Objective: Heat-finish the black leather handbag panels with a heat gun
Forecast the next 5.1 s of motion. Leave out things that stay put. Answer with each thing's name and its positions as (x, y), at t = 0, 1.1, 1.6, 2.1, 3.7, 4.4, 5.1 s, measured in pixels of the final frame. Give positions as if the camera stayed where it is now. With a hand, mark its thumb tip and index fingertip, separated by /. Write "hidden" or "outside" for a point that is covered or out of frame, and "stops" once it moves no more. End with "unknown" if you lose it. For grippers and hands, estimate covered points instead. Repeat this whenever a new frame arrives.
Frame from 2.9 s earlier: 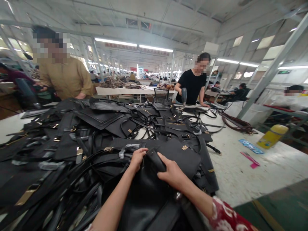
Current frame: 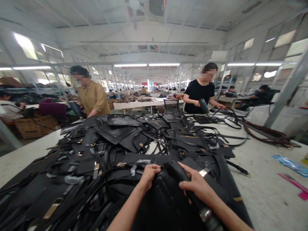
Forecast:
black heat gun nozzle with hose: (180, 176) (189, 176) (181, 180) (182, 185) (232, 184) (231, 190) (222, 178)
black leather panel with pocket: (166, 202) hidden (159, 209) (159, 212) (151, 117) (156, 125) (156, 125)
right hand: (181, 182)/(178, 159) (191, 190)/(186, 163) (186, 202)/(178, 168) (186, 202)/(178, 169) (238, 201)/(234, 178) (240, 209)/(225, 177) (227, 185)/(209, 162)

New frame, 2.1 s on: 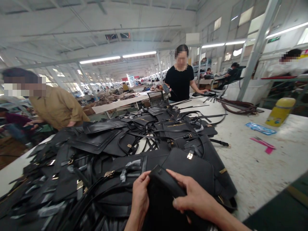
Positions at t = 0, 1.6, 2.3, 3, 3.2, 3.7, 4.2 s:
black heat gun nozzle with hose: (169, 184) (216, 165) (214, 172) (206, 163) (185, 169) (154, 169) (148, 199)
black leather panel with pocket: (160, 207) (134, 116) (141, 123) stops
left hand: (154, 175)/(153, 173) (127, 110)/(120, 107) (177, 186)/(176, 166) (187, 208)/(188, 181) (191, 210)/(188, 182) (178, 218)/(174, 194) outside/(174, 197)
right hand: (174, 201)/(164, 167) (221, 180)/(217, 158) (223, 188)/(209, 160) (210, 169)/(194, 150) (201, 182)/(183, 161) (152, 173)/(144, 162) (152, 208)/(138, 194)

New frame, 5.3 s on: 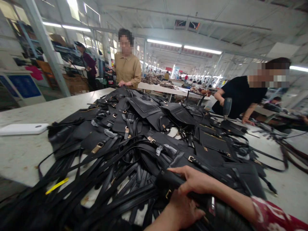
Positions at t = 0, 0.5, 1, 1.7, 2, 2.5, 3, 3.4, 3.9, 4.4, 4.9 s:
black heat gun nozzle with hose: (176, 183) (169, 183) (188, 170) (187, 146) (211, 161) (184, 184) (199, 173) (199, 158) (250, 180) outside outside
black leather panel with gold zipper: (185, 189) (185, 189) (185, 189) (185, 189) (191, 183) (200, 175) stops
left hand: (205, 211)/(204, 193) (200, 208)/(203, 189) (193, 208)/(201, 199) (189, 220)/(201, 216) (197, 214)/(205, 197) unknown
right hand: (181, 198)/(164, 178) (172, 197)/(161, 171) (191, 187)/(183, 159) (183, 143)/(182, 142) (211, 168)/(203, 147) (187, 198)/(179, 168) (199, 183)/(192, 157) (196, 161)/(192, 147) (253, 195)/(245, 165) outside outside/(254, 226)

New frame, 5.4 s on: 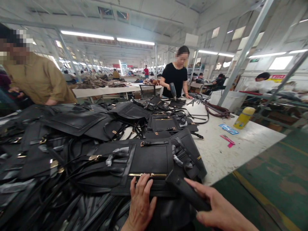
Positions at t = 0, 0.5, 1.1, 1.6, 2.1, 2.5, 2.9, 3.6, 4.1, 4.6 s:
black heat gun nozzle with hose: (188, 191) (182, 154) (188, 153) (184, 153) (178, 149) (199, 166) (213, 180) (203, 176) (180, 175) (183, 167)
black leather panel with gold zipper: (149, 167) (149, 167) (149, 167) (149, 167) (149, 167) (149, 167) (147, 169) (142, 174) (139, 175) (139, 175)
left hand: (151, 193)/(153, 180) (148, 192)/(160, 181) (166, 151)/(166, 146) (164, 158)/(165, 158) (140, 194)/(147, 176) (144, 189)/(156, 175) unknown
right hand: (200, 216)/(183, 177) (183, 159)/(177, 142) (187, 158)/(188, 143) (187, 163)/(179, 145) (179, 157)/(178, 140) (202, 180)/(200, 156) (217, 197)/(214, 173) (212, 198)/(206, 169) (191, 191)/(178, 163) (186, 181)/(179, 156)

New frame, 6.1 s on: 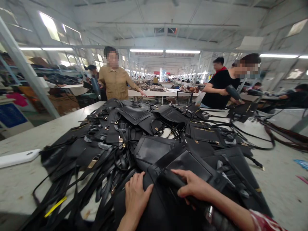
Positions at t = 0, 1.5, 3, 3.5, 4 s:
black heat gun nozzle with hose: (177, 182) (170, 172) hidden hidden (216, 196)
black leather panel with gold zipper: (168, 186) (160, 191) (163, 112) (167, 120) (167, 120)
black leather panel with straps: (152, 150) (152, 150) (152, 150) (159, 158) (151, 177)
left hand: (148, 184)/(144, 174) (148, 169)/(145, 170) (169, 86)/(166, 84) (144, 148)/(139, 142) (134, 182)/(130, 177)
right hand: (180, 195)/(170, 170) (172, 186)/(165, 163) unknown

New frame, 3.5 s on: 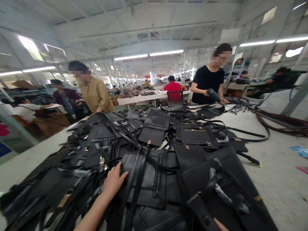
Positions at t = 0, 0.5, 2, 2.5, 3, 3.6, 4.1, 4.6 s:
black heat gun nozzle with hose: hidden (205, 228) outside (115, 219) outside (130, 209) (102, 205) (116, 206)
black leather panel with straps: (143, 178) (129, 209) outside outside (122, 226) (116, 218) outside (107, 230)
left hand: (124, 170)/(120, 162) (105, 225)/(105, 214) outside outside outside (111, 188)/(112, 184) (102, 214)/(106, 196) (102, 215)/(104, 196)

